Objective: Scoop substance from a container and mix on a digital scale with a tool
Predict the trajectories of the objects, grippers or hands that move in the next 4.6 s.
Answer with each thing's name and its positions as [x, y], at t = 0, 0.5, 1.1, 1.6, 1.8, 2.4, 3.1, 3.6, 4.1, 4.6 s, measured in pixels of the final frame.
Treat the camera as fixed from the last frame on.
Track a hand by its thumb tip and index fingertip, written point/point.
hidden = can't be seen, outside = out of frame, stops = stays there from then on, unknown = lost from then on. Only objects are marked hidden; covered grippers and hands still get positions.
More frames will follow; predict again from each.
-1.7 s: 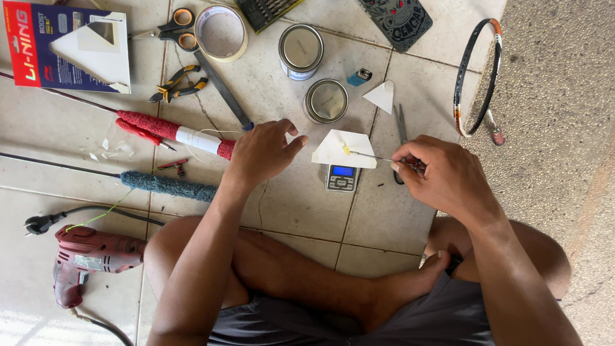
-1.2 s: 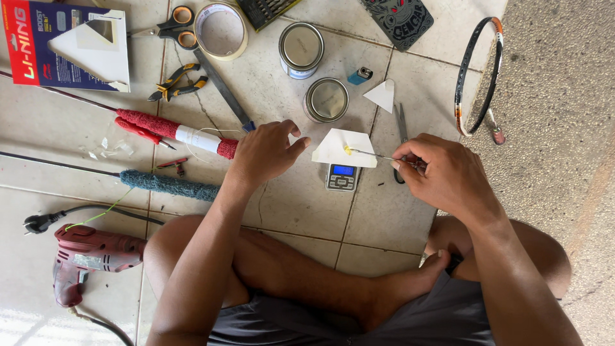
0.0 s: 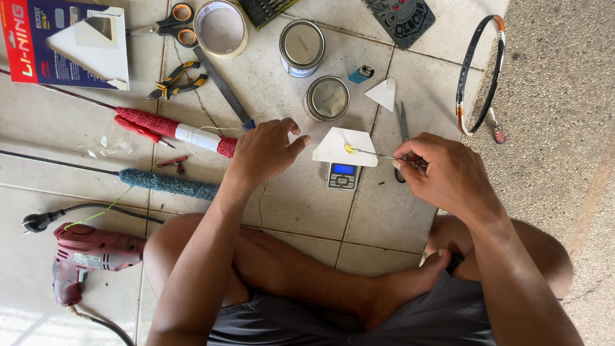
left hand: [301, 139]/[295, 132] [301, 138]/[295, 131] [300, 136]/[295, 130] [300, 136]/[294, 130] [300, 136]/[294, 130] [299, 135]/[294, 129] [299, 134]/[294, 129] [298, 134]/[292, 129] [298, 134]/[293, 128] [295, 127]/[289, 125]
right hand: [400, 161]/[398, 161] [404, 164]/[401, 162] [402, 165]/[399, 162] [395, 162]/[392, 163] [394, 166]/[394, 158] [393, 165]/[392, 158] [392, 164]/[391, 158] [388, 161]/[385, 163] [388, 156]/[384, 158] [391, 159]/[391, 162]

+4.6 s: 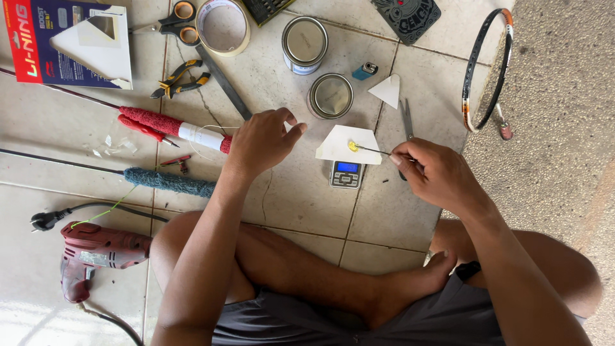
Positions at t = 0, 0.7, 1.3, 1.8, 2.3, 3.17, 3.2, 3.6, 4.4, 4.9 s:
thin metal spatula: [387, 153] [415, 141] [424, 124] [378, 115] [369, 117] [363, 117] [364, 117] [371, 120] [370, 121] [363, 110]
left hand: [298, 125]/[292, 123] [353, 108]/[336, 79] [356, 108]/[333, 86] [339, 99]/[311, 85] stops
right hand: [395, 157]/[395, 160] [430, 148]/[430, 149] [434, 131]/[429, 133] [391, 126]/[379, 111] [386, 130]/[378, 122] [383, 127]/[372, 121] [385, 128]/[374, 122] [396, 134]/[380, 127] [394, 135]/[380, 128] [382, 117]/[369, 115]

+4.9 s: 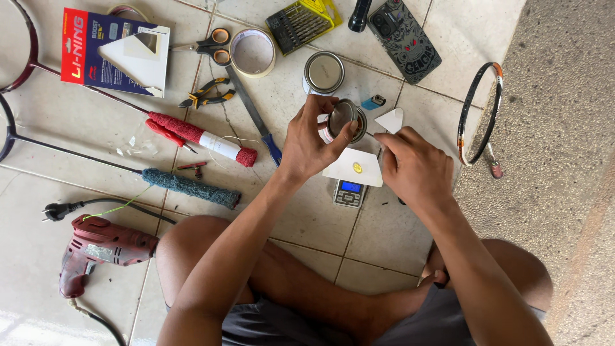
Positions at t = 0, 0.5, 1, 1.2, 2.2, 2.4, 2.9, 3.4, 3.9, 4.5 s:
thin metal spatula: [372, 136] [383, 138] [374, 139] [379, 141] [381, 132] [384, 134] [378, 131] [389, 134] [393, 132] [377, 119]
left hand: [357, 124]/[330, 112] [356, 123]/[330, 111] [357, 123]/[330, 111] [356, 122]/[329, 111] [356, 123]/[330, 110] [356, 122]/[330, 110] [357, 122]/[330, 110] [358, 125]/[333, 110] [370, 133]/[346, 103] [352, 122]/[340, 107]
right hand: [389, 143]/[377, 140] [405, 151]/[394, 144] [392, 148]/[382, 142] [397, 154]/[390, 147] [401, 144]/[391, 140] [405, 149]/[395, 144] [399, 140]/[385, 137] [410, 145]/[400, 141] [394, 140]/[391, 141] [361, 132]/[359, 124]

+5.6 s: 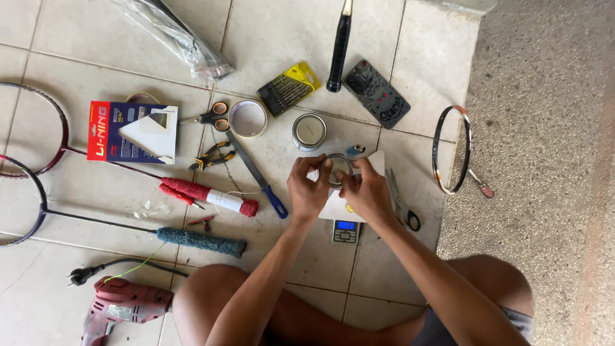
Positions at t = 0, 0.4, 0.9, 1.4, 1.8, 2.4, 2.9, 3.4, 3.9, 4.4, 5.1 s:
thin metal spatula: [363, 161] [384, 157] [418, 163] [400, 190] [371, 191] [374, 190] [376, 191] [376, 193] [408, 167] [423, 161] [510, 286]
tin can with red and white label: [332, 172] [324, 162] [327, 163] [327, 163] [327, 163] [327, 163] [327, 163] [327, 163] [327, 163] [330, 161] [347, 135]
round metal can lid: [336, 170] [329, 159] [329, 161] [329, 161] [329, 161] [329, 161] [329, 161] [329, 161] [329, 161] [332, 159] [349, 132]
small white triangular card: [377, 161] [376, 161] [386, 187] [356, 172] [360, 177] [364, 178] [366, 178] [366, 178] [286, 173] stops
left hand: [327, 160]/[324, 158] [319, 156]/[309, 159] [369, 196]/[361, 172] [352, 182]/[354, 181] [359, 185]/[362, 177] [363, 188]/[363, 174] [361, 189]/[362, 174] [362, 188]/[361, 173] [274, 175]/[276, 164] [330, 179]/[316, 172] [327, 150]/[295, 129]
right hand: [337, 173]/[345, 167] [369, 172]/[396, 149] [389, 191]/[412, 161] [396, 200]/[402, 200] [380, 201]/[386, 212] [382, 195]/[385, 213] [387, 189]/[383, 222] [385, 190]/[377, 219] [407, 176]/[403, 190] [431, 167]/[415, 186] [513, 307]/[488, 328]

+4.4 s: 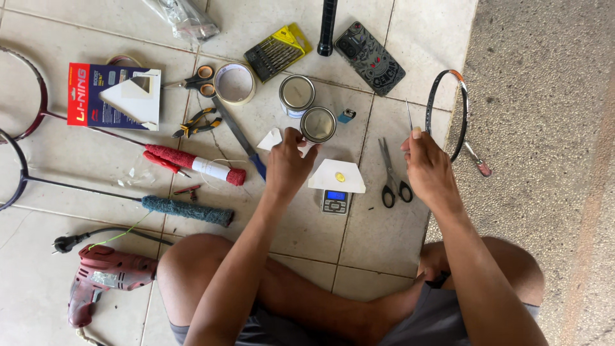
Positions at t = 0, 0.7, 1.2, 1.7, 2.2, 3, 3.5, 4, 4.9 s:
thin metal spatula: [410, 123] [489, 236] [433, 193] [395, 164] [367, 142] [351, 144] [348, 143] [343, 134] [343, 134]
tin can with red and white label: [316, 127] [334, 101] stops
round metal can lid: [318, 124] [336, 96] stops
tin can with blue and white label: [296, 97] [296, 97] [300, 116] [308, 128] [315, 138] stops
round metal can lid: [297, 91] [297, 91] [301, 111] [309, 123] [316, 134] stops
left hand: [316, 146]/[301, 139] [312, 114]/[277, 90] [311, 129]/[286, 91] [320, 143]/[307, 101] [330, 157]/[314, 106] [328, 150]/[315, 114] [325, 150]/[313, 113] [325, 151]/[315, 114] [320, 155]/[315, 111]
right hand: [418, 128]/[403, 151] [492, 258]/[465, 278] unknown

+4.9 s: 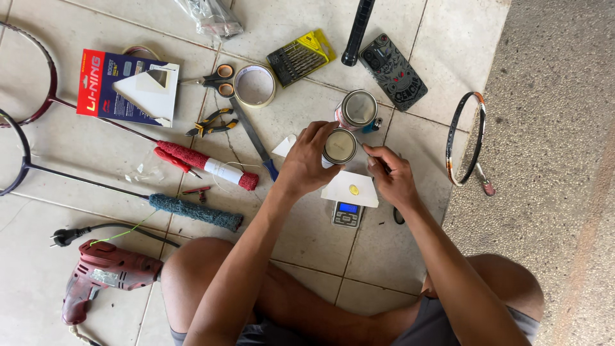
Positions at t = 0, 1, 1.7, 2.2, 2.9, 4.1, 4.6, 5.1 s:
thin metal spatula: [362, 146] [370, 150] [373, 181] [380, 177] [393, 154] [386, 154] [380, 154] [374, 158]
round metal can lid: [339, 145] [337, 147] [332, 140] [302, 123] [309, 125] stops
left hand: [339, 167]/[338, 121] [356, 163]/[340, 129] [348, 151]/[329, 128] [298, 115]/[305, 112] [307, 118]/[301, 105] [344, 171]/[332, 125] [293, 160]/[275, 146] [292, 159]/[282, 142]
right hand: [371, 158]/[362, 149] [375, 158]/[367, 149] [358, 216]/[377, 199] [365, 208]/[384, 193] [404, 170]/[401, 161] [402, 167]/[396, 161] [395, 165]/[390, 160] [388, 169]/[384, 164]

